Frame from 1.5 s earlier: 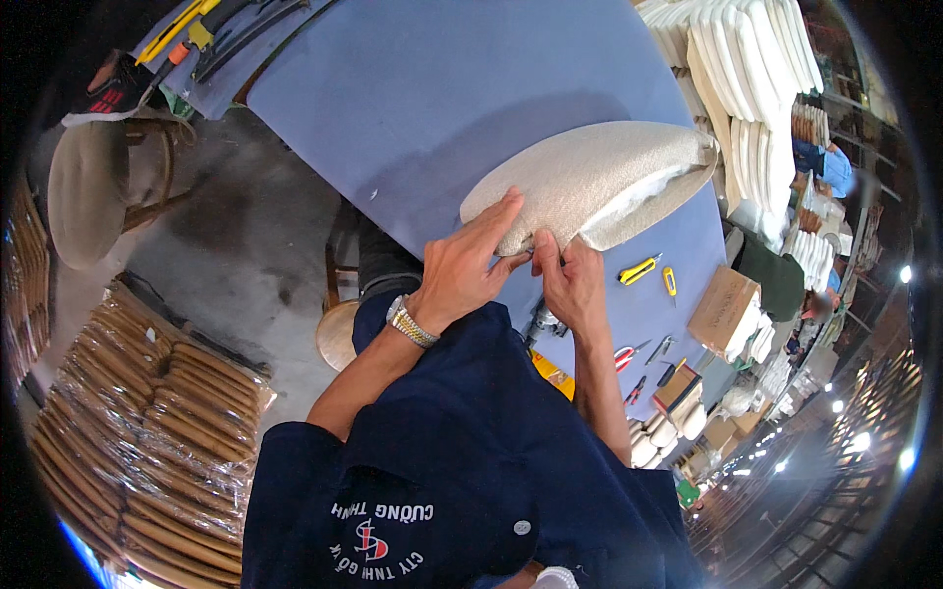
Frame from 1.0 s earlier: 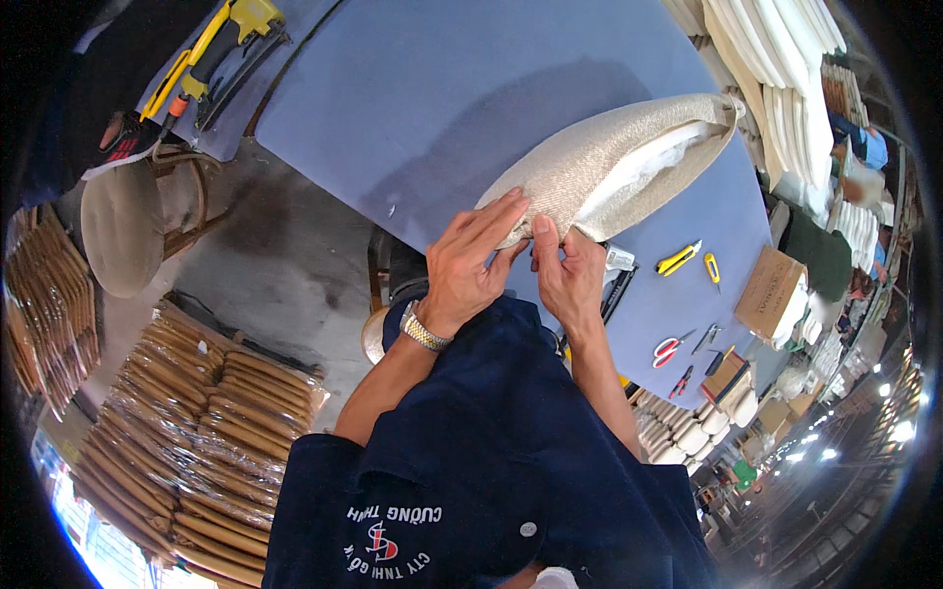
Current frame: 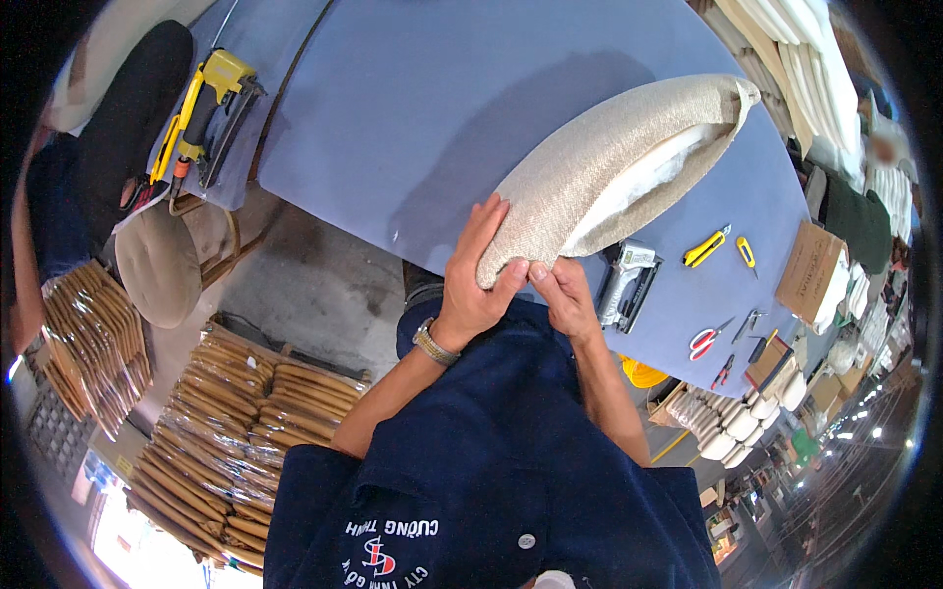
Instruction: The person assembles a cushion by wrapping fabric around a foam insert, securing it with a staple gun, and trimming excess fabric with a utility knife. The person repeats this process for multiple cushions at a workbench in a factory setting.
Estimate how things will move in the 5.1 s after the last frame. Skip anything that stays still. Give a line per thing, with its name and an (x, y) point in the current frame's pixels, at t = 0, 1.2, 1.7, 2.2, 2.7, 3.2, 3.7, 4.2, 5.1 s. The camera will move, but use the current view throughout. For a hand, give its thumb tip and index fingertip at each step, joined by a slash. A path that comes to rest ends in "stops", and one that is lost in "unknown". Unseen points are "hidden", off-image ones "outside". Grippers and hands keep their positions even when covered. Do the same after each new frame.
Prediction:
beige fabric-covered cushion: (619, 168) (631, 189) (622, 190) (626, 191) (624, 178) (625, 173) (628, 178) stops
silver pneumatic staple gun: (628, 283) (621, 340) (588, 335) (586, 335) (572, 320) (556, 332) (556, 340) (551, 340) (589, 352)
left hand: (526, 264)/(502, 204) (547, 275)/(522, 212) (534, 287)/(523, 215) (532, 296)/(534, 219) (513, 283)/(515, 201) (484, 275)/(503, 203) (490, 281)/(514, 212) (516, 279)/(511, 218) (516, 274)/(491, 208)
right hand: (533, 266)/(514, 271) (594, 357)/(605, 329) (572, 351)/(580, 321) (567, 357)/(569, 316) (555, 341)/(558, 297) (545, 343)/(545, 294) (543, 360)/(546, 305) (539, 361)/(545, 309) (568, 340)/(581, 313)

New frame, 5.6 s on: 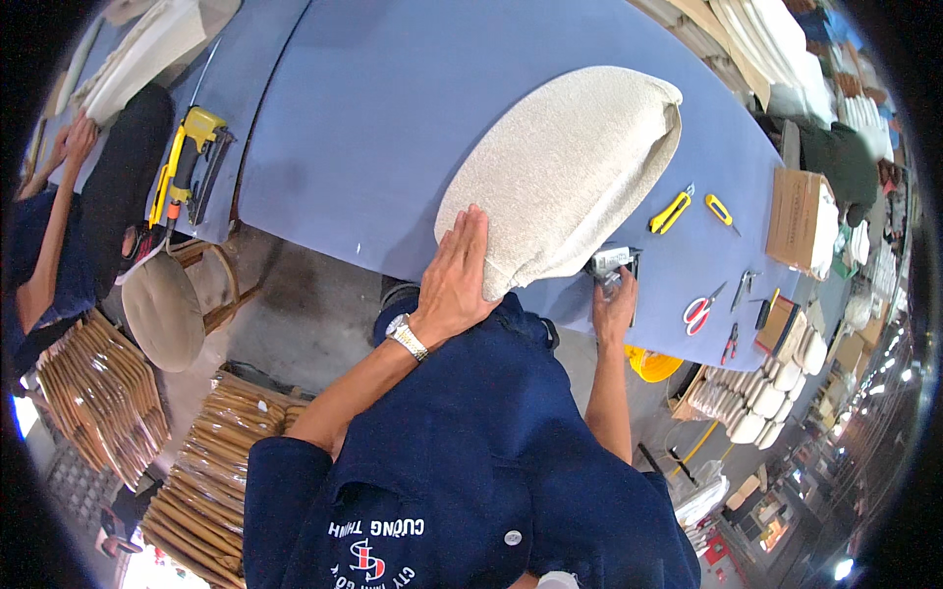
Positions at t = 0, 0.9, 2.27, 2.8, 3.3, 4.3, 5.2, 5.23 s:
beige fabric-covered cushion: (563, 174) (565, 174) (487, 157) (499, 163) (530, 158) (515, 128) (501, 134) (501, 134)
left hand: (499, 288)/(478, 209) (506, 293)/(496, 214) (404, 218)/(384, 219) (425, 216)/(428, 220) (386, 195)/(399, 212) (372, 205)/(374, 157) (371, 196)/(366, 148) (372, 196)/(364, 149)
right hand: (601, 289)/(624, 267) (594, 283)/(618, 264) (596, 122)/(622, 115) (601, 107)/(622, 102) (450, 191)/(441, 153) (400, 165)/(395, 153) (591, 292)/(618, 266) (591, 290)/(620, 263)

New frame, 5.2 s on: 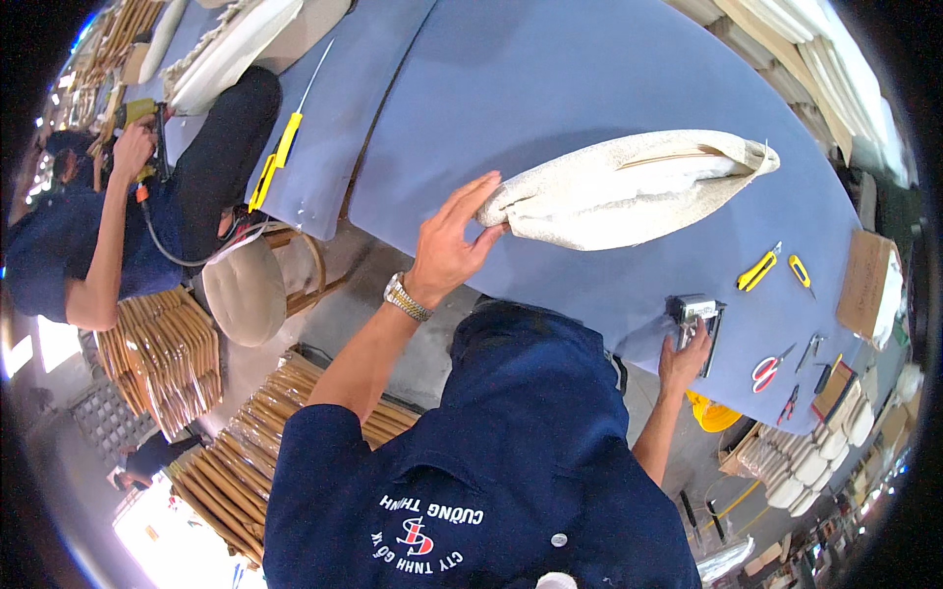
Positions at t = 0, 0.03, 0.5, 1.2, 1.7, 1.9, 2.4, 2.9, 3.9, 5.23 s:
beige fabric-covered cushion: (628, 187) (627, 187) (632, 191) (636, 189) (637, 193) (636, 194) (634, 194) (636, 196) (643, 217) (616, 285)
silver pneumatic staple gun: (693, 321) (692, 319) (700, 327) (561, 277) (550, 291) (550, 289) (556, 293) (551, 296) (703, 320) (698, 344)
left hand: (498, 225)/(501, 180) (499, 225)/(500, 181) (532, 241)/(536, 208) (505, 250)/(529, 205) (508, 259)/(526, 219) (508, 257)/(524, 218) (513, 253)/(525, 215) (511, 262)/(523, 223) (522, 270)/(540, 220) (494, 284)/(506, 252)
right hand: (674, 338)/(703, 316) (675, 336)/(705, 314) (688, 337)/(709, 318) (547, 299)/(564, 239) (536, 311)/(554, 248) (536, 313)/(554, 248) (541, 311)/(561, 251) (536, 315)/(555, 255) (690, 322)/(708, 310) (700, 275)/(674, 276)

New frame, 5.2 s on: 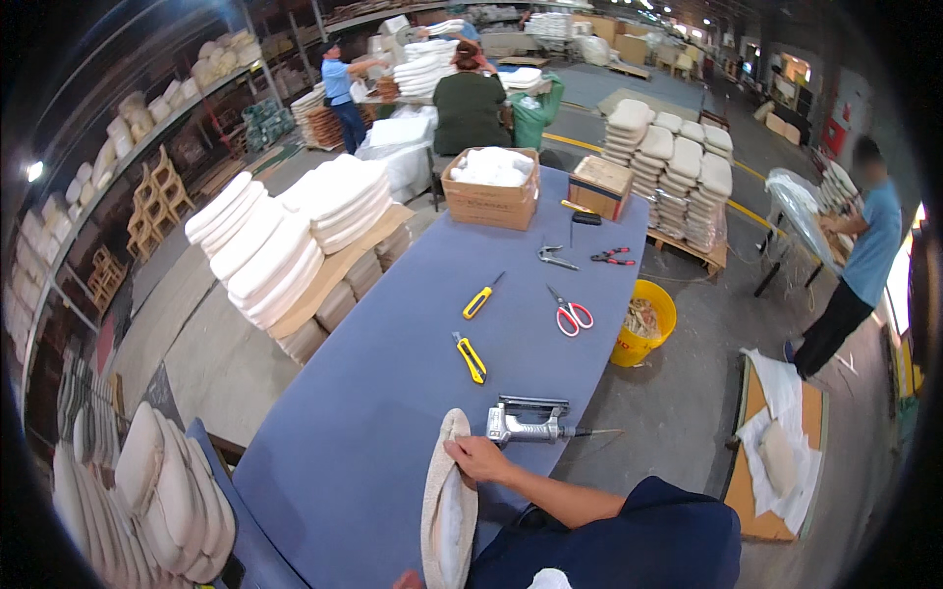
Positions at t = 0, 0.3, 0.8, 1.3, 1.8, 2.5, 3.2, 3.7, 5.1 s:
silver pneumatic staple gun: (528, 421) (528, 421) (528, 421) (528, 421) (518, 417) (503, 449) (498, 449) (499, 454) (519, 452)
left hand: (420, 588)/(415, 571) (408, 468)/(414, 462) (418, 454)/(434, 447) (458, 476)/(433, 450) (473, 471)/(438, 451) (477, 475)/(446, 444) unknown
right hand: (443, 444)/(456, 456) (455, 448)/(463, 465) (439, 457)/(438, 473) (457, 458)/(468, 477) (528, 445)/(525, 419) (514, 469)/(503, 435) (509, 470)/(492, 439) (512, 475)/(492, 445) (523, 469)/(515, 446)

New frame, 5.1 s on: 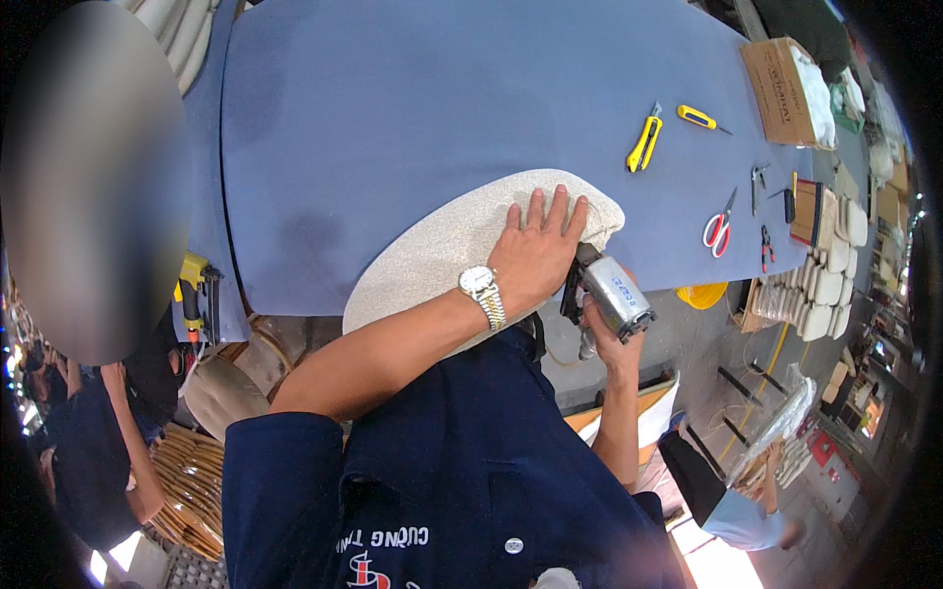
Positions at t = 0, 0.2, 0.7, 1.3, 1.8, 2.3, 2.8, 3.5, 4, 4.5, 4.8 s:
beige fabric-covered cushion: (469, 250) (466, 253) (491, 274) (492, 257) (497, 250) (494, 250) (491, 250) (491, 251) (490, 267) (494, 259) (492, 255)
silver pneumatic staple gun: (607, 292) (608, 291) (604, 288) (593, 296) (592, 302) (588, 308) (582, 314) (573, 317) (573, 306) stops
left hand: (558, 248)/(578, 197) (559, 246)/(580, 198) (563, 230)/(563, 184) (523, 270)/(535, 200) (523, 272)/(538, 202) (521, 272)/(539, 201) (519, 271)/(538, 203) (514, 268)/(539, 202) (507, 239)/(507, 198) (496, 284)/(501, 210) (499, 284)/(506, 209)
right hand: (583, 301)/(599, 270) (585, 299)/(600, 272) (579, 296)/(595, 270) (568, 306)/(588, 267) (566, 316)/(583, 268) (568, 316)/(583, 273) (558, 329)/(576, 281) (550, 328)/(567, 279) (547, 314)/(566, 267) (545, 327)/(563, 281) (548, 321)/(562, 275)

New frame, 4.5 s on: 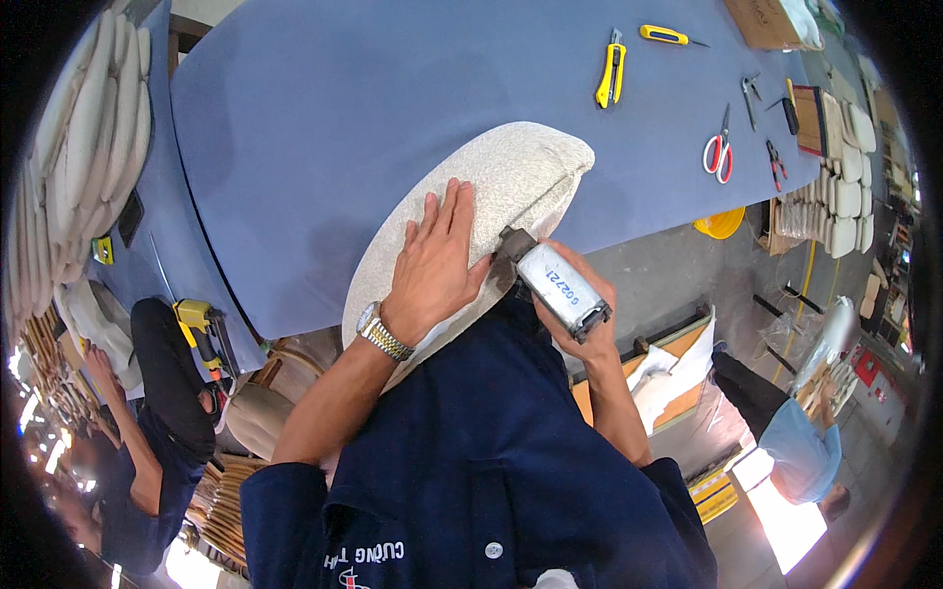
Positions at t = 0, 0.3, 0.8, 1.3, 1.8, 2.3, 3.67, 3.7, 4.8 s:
beige fabric-covered cushion: (469, 236) (466, 232) (471, 220) (469, 217) (464, 211) (433, 215) (450, 223) stops
silver pneumatic staple gun: (554, 283) (555, 278) (533, 288) (511, 288) (483, 274) (472, 251) (510, 285) stops
left hand: (478, 261)/(464, 183) (481, 260)/(468, 181) (466, 268)/(458, 191) (455, 260)/(454, 184) (446, 247)/(439, 173) (396, 185)/(402, 158) (460, 264)/(427, 188) (460, 261)/(426, 186) (455, 280)/(416, 200)
right hand: (536, 297)/(545, 244) (538, 290)/(544, 238) (520, 315)/(528, 252) (503, 316)/(512, 250) (470, 295)/(486, 233) (465, 280)/(470, 206) (499, 299)/(491, 241) (499, 297)/(492, 239) (493, 294)/(486, 243)

